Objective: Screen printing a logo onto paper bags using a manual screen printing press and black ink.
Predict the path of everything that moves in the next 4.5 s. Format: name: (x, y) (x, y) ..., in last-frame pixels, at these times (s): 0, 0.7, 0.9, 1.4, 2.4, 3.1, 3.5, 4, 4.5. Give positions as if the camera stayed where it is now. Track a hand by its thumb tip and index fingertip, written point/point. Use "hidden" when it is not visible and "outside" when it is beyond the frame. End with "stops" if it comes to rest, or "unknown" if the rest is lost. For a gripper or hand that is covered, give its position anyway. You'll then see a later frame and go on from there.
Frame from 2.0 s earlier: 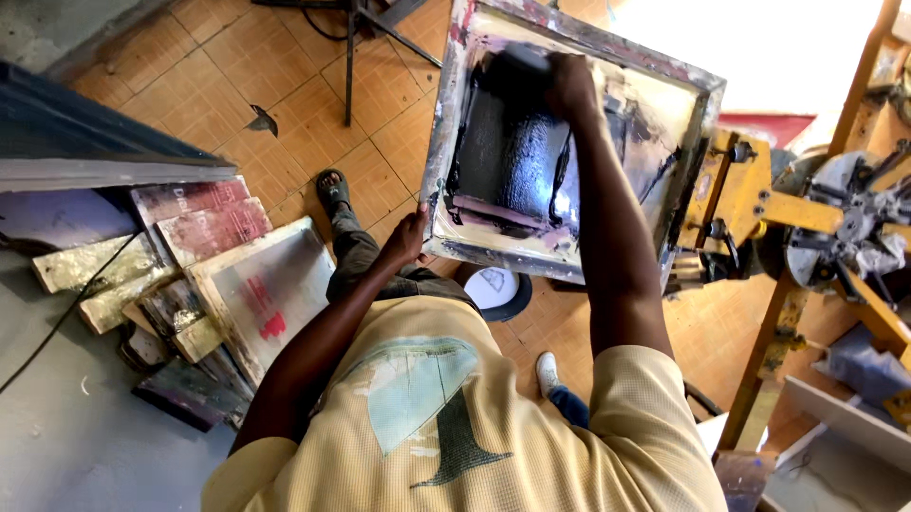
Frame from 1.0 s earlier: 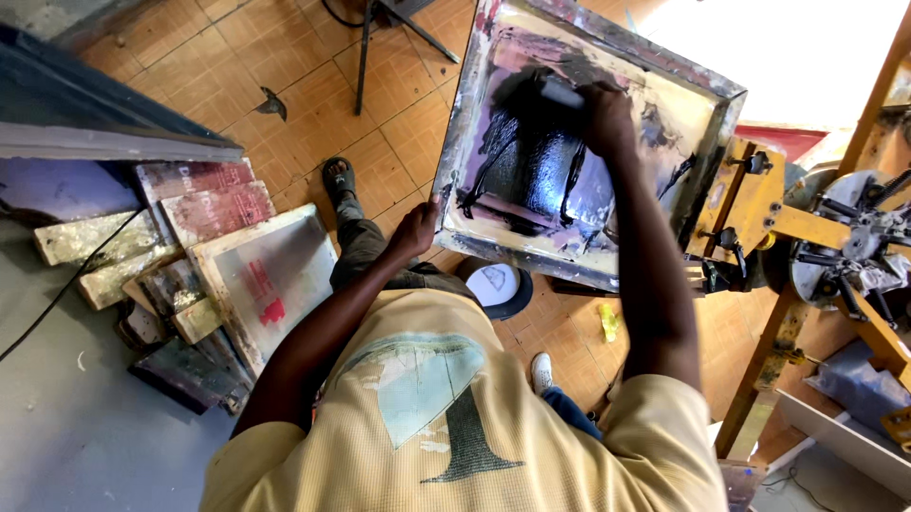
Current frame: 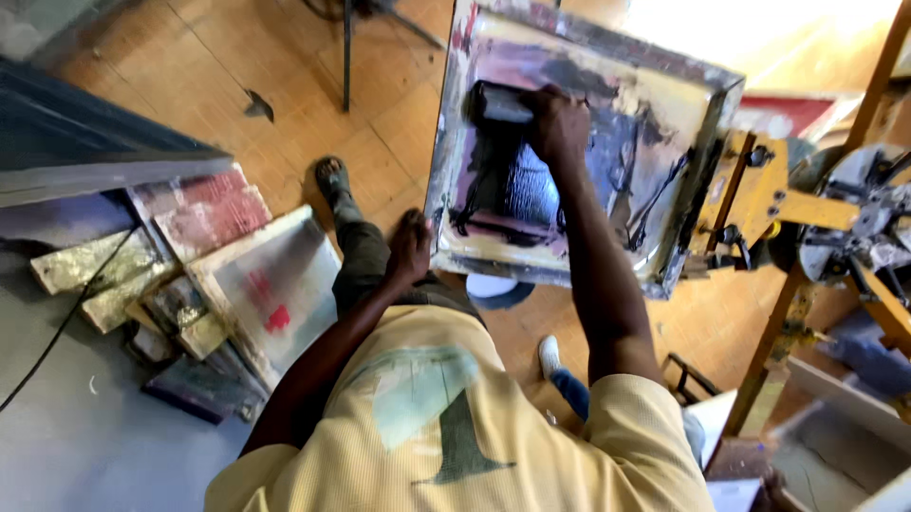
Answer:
ink-stained printing screen frame: (581, 148) (579, 144) (581, 154) (568, 157) (590, 176) (682, 238) (773, 363) (770, 345) (728, 338)
inky squeegee: (512, 107) (529, 98) (515, 127) (508, 202) (605, 205) (821, 286) (894, 334) (909, 325) (881, 335)
white paper bag: hidden hidden hidden hidden hidden (494, 198) (494, 198) (540, 192) (531, 193)
yellow rotary printing press carousel: (861, 216) (861, 216) (861, 216) (861, 216) (861, 216) outside outside outside hidden
left hand: (429, 221)/(427, 237) (434, 230)/(433, 217) (432, 229)/(427, 220) (428, 218)/(423, 236) (439, 258)/(434, 271) (494, 359)/(524, 332) (482, 236)/(487, 228) (454, 225)/(446, 178) (453, 229)/(446, 176)
right hand: (534, 115)/(515, 95) (547, 105)/(538, 95) (537, 145)/(524, 123) (536, 210)/(544, 207) (632, 254)/(649, 236) (485, 472)/(500, 424) outside outside outside

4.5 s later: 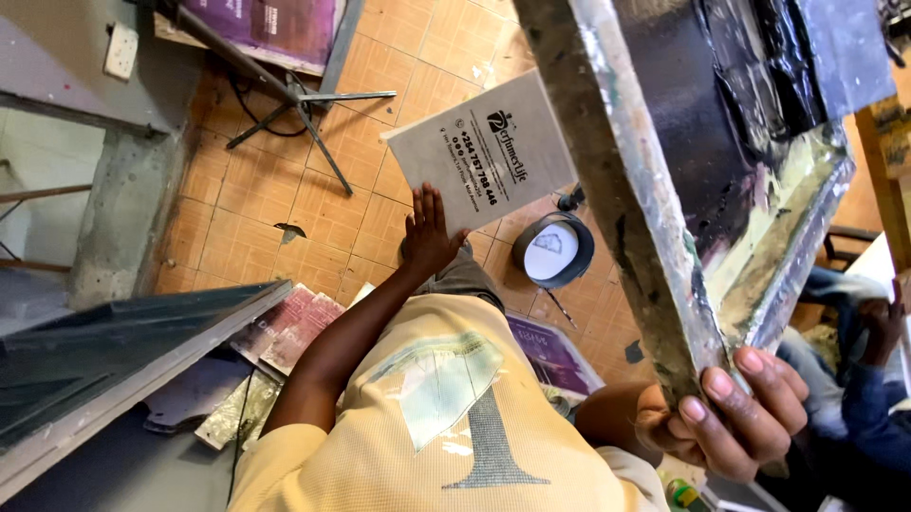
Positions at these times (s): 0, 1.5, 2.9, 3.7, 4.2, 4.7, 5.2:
inky squeegee: (826, 60) (816, 39) (819, 54) (830, 47) (837, 56) stops
right hand: (685, 426)/(693, 410) (680, 414)/(691, 397) (673, 408)/(681, 397) (674, 417)/(680, 402) (684, 424)/(686, 413) stops

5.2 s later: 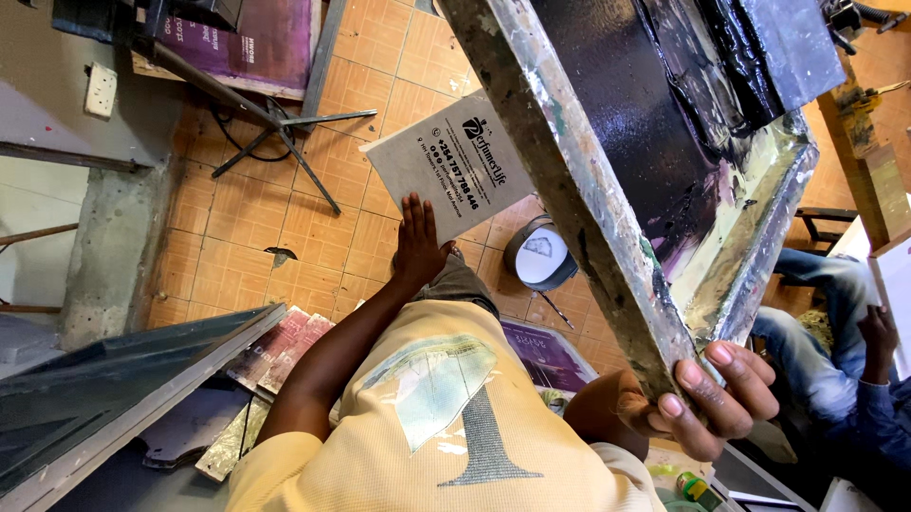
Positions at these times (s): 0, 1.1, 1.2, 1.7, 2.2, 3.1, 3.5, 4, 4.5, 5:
ink-stained printing screen frame: (641, 156) (642, 152) (644, 151) (647, 150) (642, 137) (637, 124) (641, 125) (637, 119) (498, 131) (506, 142)
inky squeegee: (769, 54) (792, 49) (796, 48) (809, 45) (827, 48) (842, 38) (835, 33) (789, 38) (659, 83) (638, 100)
white paper bag: (451, 168) (463, 161) (465, 160) (464, 150) (404, 15) outside hidden hidden hidden hidden
white paper bag: (895, 299) (895, 299) (895, 299) (895, 299) outside (590, 307) (536, 305) (470, 195) hidden hidden
yellow rotary printing press carousel: (847, 14) (847, 14) (847, 14) (878, 12) hidden hidden hidden outside outside outside
left hand: (457, 242)/(426, 201) (460, 242)/(426, 201) (460, 241)/(426, 201) (453, 233)/(422, 192) (410, 153)/(385, 132) (497, 286)/(498, 289) (507, 291)/(523, 267) (463, 209)/(431, 176) (422, 203)/(403, 199) (411, 265)/(433, 279)
right hand: (666, 415)/(673, 401) (679, 432)/(681, 418) (678, 435)/(681, 417) (686, 434)/(685, 421) (691, 424)/(688, 408) (679, 424)/(678, 416) (691, 416)/(692, 406) (631, 378)/(645, 380) (435, 335)/(435, 324) (443, 313)/(439, 309)

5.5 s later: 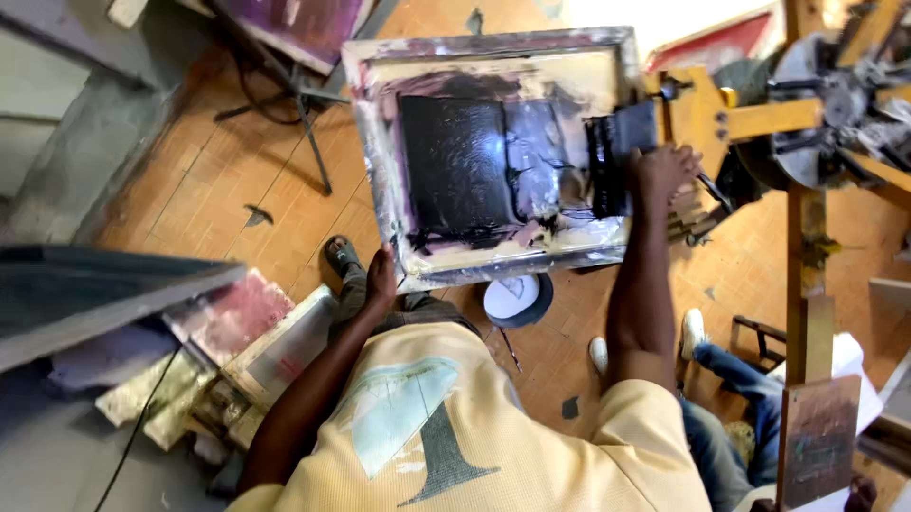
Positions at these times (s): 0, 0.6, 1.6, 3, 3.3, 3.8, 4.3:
ink-stained printing screen frame: (491, 156) (512, 136) (517, 149) (512, 139) (510, 140) (490, 151) (513, 144)
inky squeegee: (626, 154) (502, 95) (460, 177) (457, 71) (462, 191) (604, 145) (659, 128)
left hand: (387, 242)/(389, 243) (392, 225)/(399, 237) (406, 254)/(413, 269) (398, 250)/(405, 263) (399, 248)/(402, 279) (390, 255)/(393, 284) (399, 261)/(403, 293)
right hand: (628, 153)/(667, 150) (524, 108)/(528, 97) (497, 178)/(479, 164) (499, 79)/(473, 64) (497, 203)/(476, 175) (622, 178)/(620, 156) (509, 254)/(507, 229)

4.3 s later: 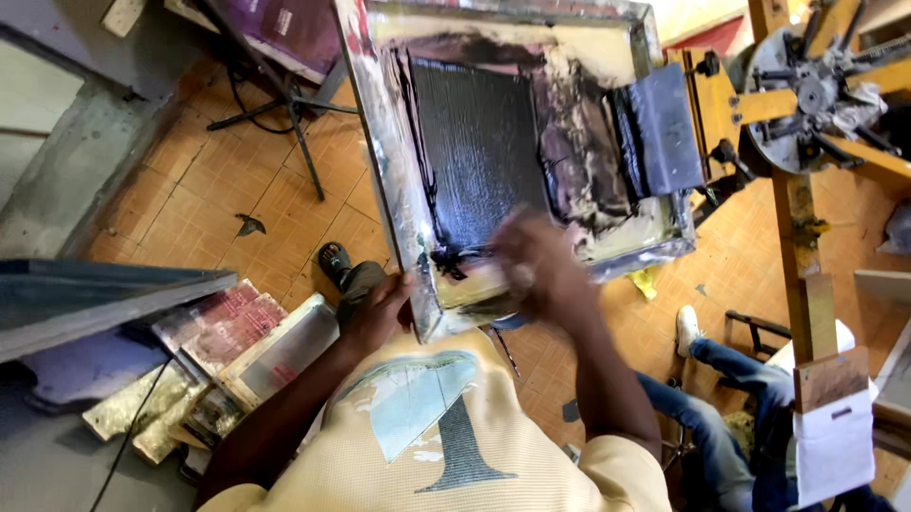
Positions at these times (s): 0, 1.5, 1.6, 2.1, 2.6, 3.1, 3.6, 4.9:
ink-stained printing screen frame: (515, 154) (658, 167) (647, 161) (622, 154) (623, 151) (615, 157) (610, 154) (614, 173)
inky squeegee: (655, 131) (756, 100) (748, 98) (736, 108) (751, 101) (753, 109) (756, 112) (764, 119)
white paper bag: hidden (461, 188) (456, 189) (439, 178) (441, 184) (435, 184) (431, 185) (429, 201)
yellow rotary printing press carousel: (814, 97) (831, 99) (825, 94) (817, 95) (838, 70) (870, 76) stops
left hand: (411, 274)/(415, 305) (428, 266)/(410, 207) (427, 267)/(410, 206) (421, 252)/(404, 192) (422, 255)/(404, 195) (423, 258)/(405, 196) (424, 258)/(405, 196) (426, 269)/(408, 212)
right hand: (521, 259)/(518, 235) (620, 415)/(639, 393) (607, 413)/(628, 393) (558, 407)/(569, 387) (587, 443)/(597, 423) (578, 439)/(589, 415) (566, 433)/(581, 413) (586, 438)/(589, 431)

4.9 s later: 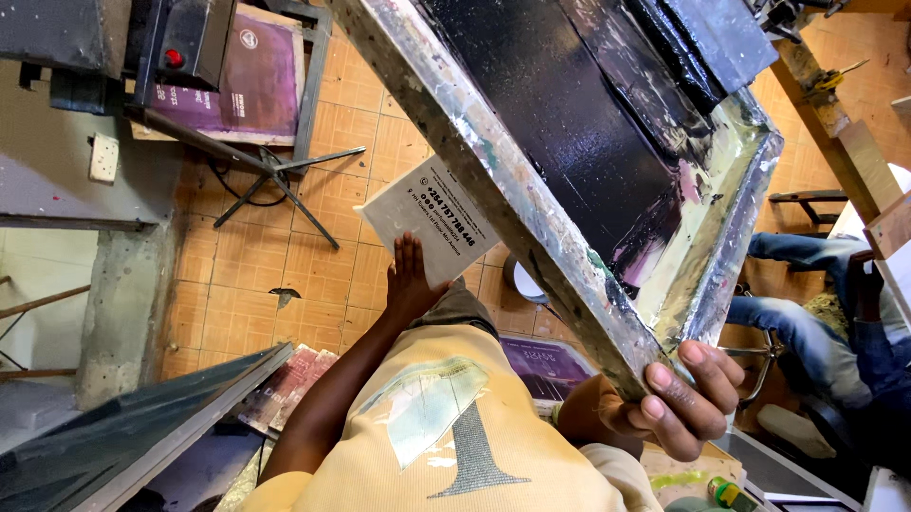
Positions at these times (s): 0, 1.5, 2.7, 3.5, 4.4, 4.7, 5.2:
inky squeegee: (709, 43) (706, 44) (710, 45) (715, 47) (712, 50) (716, 61) (721, 75)
white paper bag: (430, 220) (431, 222) (430, 222) (429, 218) (336, 73) (302, 20) hidden
white paper bag: (898, 282) (898, 282) (898, 282) (898, 282) (831, 335) (762, 338) (583, 372)
left hand: (452, 284)/(415, 239) (454, 284)/(416, 240) (455, 286)/(417, 240) (453, 284)/(416, 237) (398, 221)/(361, 201) (426, 298)/(403, 284) (455, 276)/(460, 275)
right hand: (655, 414)/(656, 405) (654, 415)/(653, 405) (651, 418)/(652, 405) (654, 418)/(655, 405) (650, 423)/(654, 406) (657, 427)/(660, 409) (646, 430)/(660, 411)

